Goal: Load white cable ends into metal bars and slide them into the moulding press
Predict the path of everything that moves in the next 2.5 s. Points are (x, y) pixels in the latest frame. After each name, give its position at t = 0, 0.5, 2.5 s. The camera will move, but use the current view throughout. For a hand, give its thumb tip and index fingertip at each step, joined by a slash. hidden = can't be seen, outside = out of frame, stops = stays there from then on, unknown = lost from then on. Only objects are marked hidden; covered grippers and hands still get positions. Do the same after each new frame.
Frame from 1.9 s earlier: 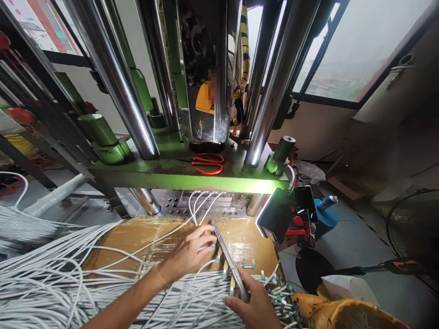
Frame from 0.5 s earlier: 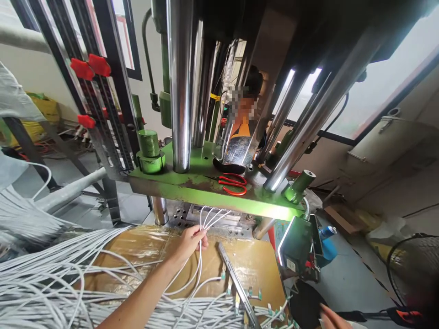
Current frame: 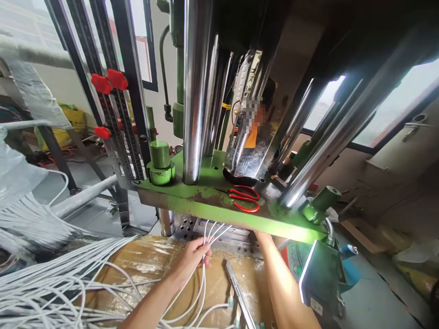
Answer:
long metal holder bar: (239, 295) (239, 295) (248, 314)
long metal holder bar: hidden (238, 253) (252, 281)
small bunch of white cables: (207, 243) (207, 262) hidden
left hand: (214, 241)/(216, 241) (208, 261)/(207, 274) (181, 255)/(184, 244)

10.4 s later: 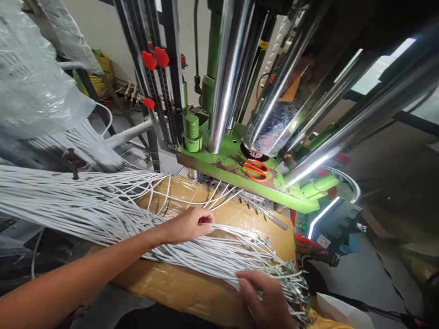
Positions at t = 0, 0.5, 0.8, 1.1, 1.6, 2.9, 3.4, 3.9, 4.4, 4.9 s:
long metal holder bar: (264, 211) (264, 211) (264, 211) (264, 211) (257, 202) (243, 236) (249, 239) stops
small bunch of white cables: (218, 228) (218, 284) (221, 295) (224, 283) (213, 256) (222, 263) (218, 255) (224, 258) (226, 255) (220, 247)
right hand: (244, 275)/(239, 268) (241, 268)/(239, 278) (265, 265)/(259, 270) (258, 264)/(252, 241) (275, 218)/(269, 210) (240, 265)/(244, 239) (243, 268)/(245, 245) stops

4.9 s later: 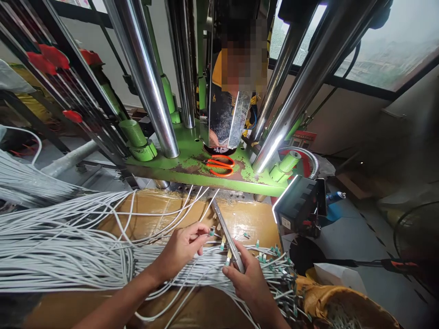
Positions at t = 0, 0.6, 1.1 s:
small bunch of white cables: (196, 254) (201, 251) (206, 254)
left hand: (209, 235)/(209, 237) (213, 233)/(221, 233) (215, 231)/(222, 230)
right hand: (224, 267)/(226, 241) (224, 265)/(226, 239) (234, 274)/(235, 246)

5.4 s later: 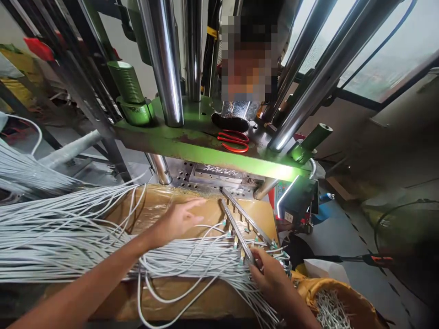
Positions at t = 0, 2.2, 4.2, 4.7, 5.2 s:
small bunch of white cables: (211, 250) (201, 194) (196, 202) stops
left hand: (208, 222)/(210, 205) (204, 172)/(207, 177) unknown
right hand: (253, 268)/(244, 255) (239, 178)/(230, 173) unknown

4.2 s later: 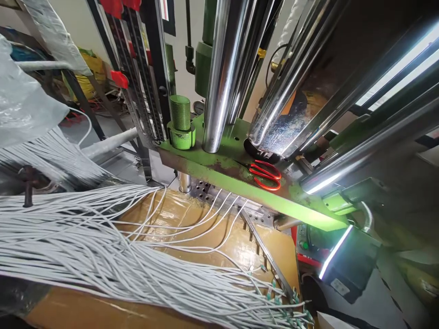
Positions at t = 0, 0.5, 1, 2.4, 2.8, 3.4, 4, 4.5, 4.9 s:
long metal holder bar: (268, 255) (268, 255) (268, 255) (268, 255) (268, 255) (268, 255) (268, 255) (257, 229) (249, 282)
small bunch of white cables: hidden hidden hidden (226, 261) (224, 292) outside outside (205, 296) outside

